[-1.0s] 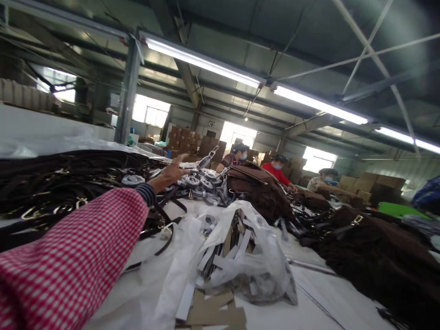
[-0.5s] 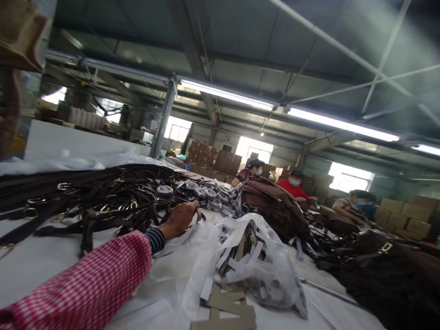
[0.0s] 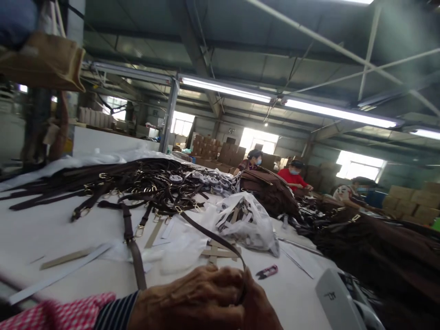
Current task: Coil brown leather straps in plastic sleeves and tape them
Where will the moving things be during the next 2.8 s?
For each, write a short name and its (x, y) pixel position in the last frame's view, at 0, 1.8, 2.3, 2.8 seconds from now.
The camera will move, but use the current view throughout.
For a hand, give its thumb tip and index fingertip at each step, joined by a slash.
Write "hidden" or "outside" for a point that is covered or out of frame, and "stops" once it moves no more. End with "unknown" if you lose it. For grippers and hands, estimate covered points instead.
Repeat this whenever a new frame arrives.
brown leather strap with gold clasps: (219, 238) hidden hidden (246, 217)

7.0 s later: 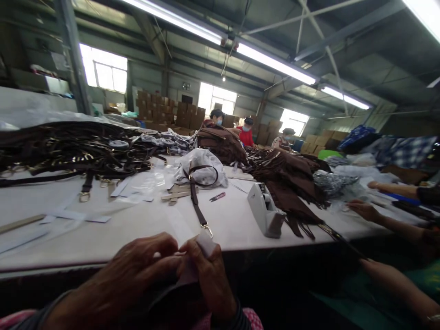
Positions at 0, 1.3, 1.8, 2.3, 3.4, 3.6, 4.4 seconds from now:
brown leather strap with gold clasps: (192, 183) (192, 183) (208, 186) (221, 161) (249, 153) (251, 150) (256, 156)
long translucent plastic sleeve: (196, 249) (180, 240) (136, 215) (181, 223) (197, 243) (198, 237) (187, 255)
left hand: (175, 255)/(175, 260) (194, 239)/(180, 253) (164, 194)/(152, 198) (204, 212)/(198, 222) (213, 236)/(206, 249) (214, 237)/(206, 250) (218, 234)/(219, 237)
right hand: (192, 238)/(185, 249) (192, 199)/(196, 199) (206, 181)/(208, 188) (217, 172)/(221, 172) (246, 156)/(252, 155) (249, 153)/(253, 152) (253, 161)/(254, 160)

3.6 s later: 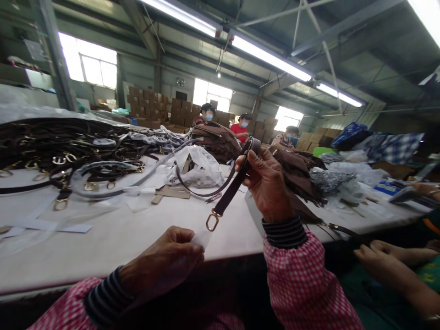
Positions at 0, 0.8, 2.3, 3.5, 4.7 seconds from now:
brown leather strap with gold clasps: (250, 148) (256, 156) (232, 191) (238, 205) (235, 214)
long translucent plastic sleeve: (192, 249) (179, 272) (168, 274) (171, 273) (180, 267)
left hand: (210, 249)/(202, 263) (214, 246)/(216, 248) (210, 236)/(212, 232) (214, 243)/(215, 244) (210, 266)/(209, 253)
right hand: (248, 153)/(253, 152) (254, 162)/(255, 161) (214, 209)/(212, 208) (231, 219)/(224, 216) (231, 213)/(227, 214)

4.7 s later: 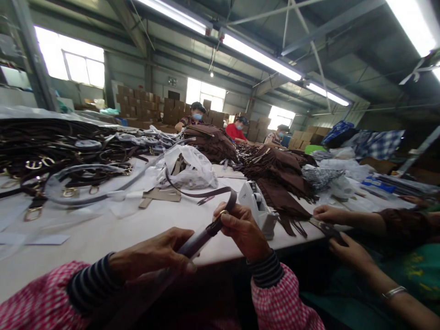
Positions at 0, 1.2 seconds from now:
left hand: (197, 273)/(198, 259) (213, 254)/(207, 257)

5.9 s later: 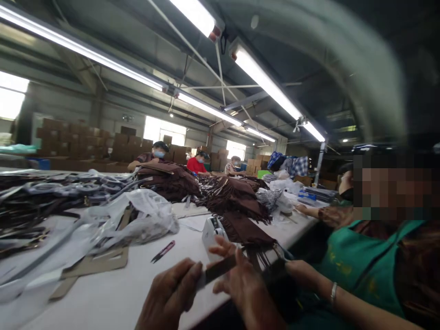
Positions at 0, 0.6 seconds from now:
brown leather strap with gold clasps: (221, 268) (245, 190)
long translucent plastic sleeve: (199, 282) (209, 283)
left hand: (202, 266)/(191, 298) (231, 201)/(236, 222)
right hand: (236, 248)/(219, 238) (241, 164)/(229, 171)

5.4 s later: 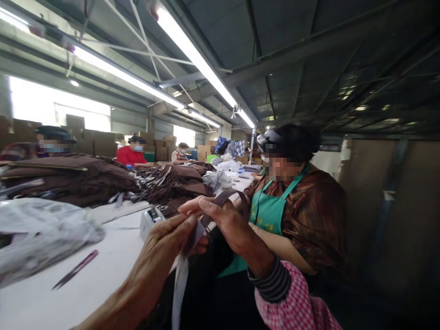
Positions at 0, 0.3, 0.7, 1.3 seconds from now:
brown leather strap with gold clasps: (217, 204) (202, 208) (188, 186) (175, 151)
long translucent plastic sleeve: (180, 284) (156, 297) (155, 266) (159, 236)
left hand: (204, 213)/(203, 230) (187, 214)/(181, 237) (181, 199)/(174, 212) (174, 148)/(179, 159)
right hand: (200, 202)/(183, 207) (212, 174)/(196, 180) unknown

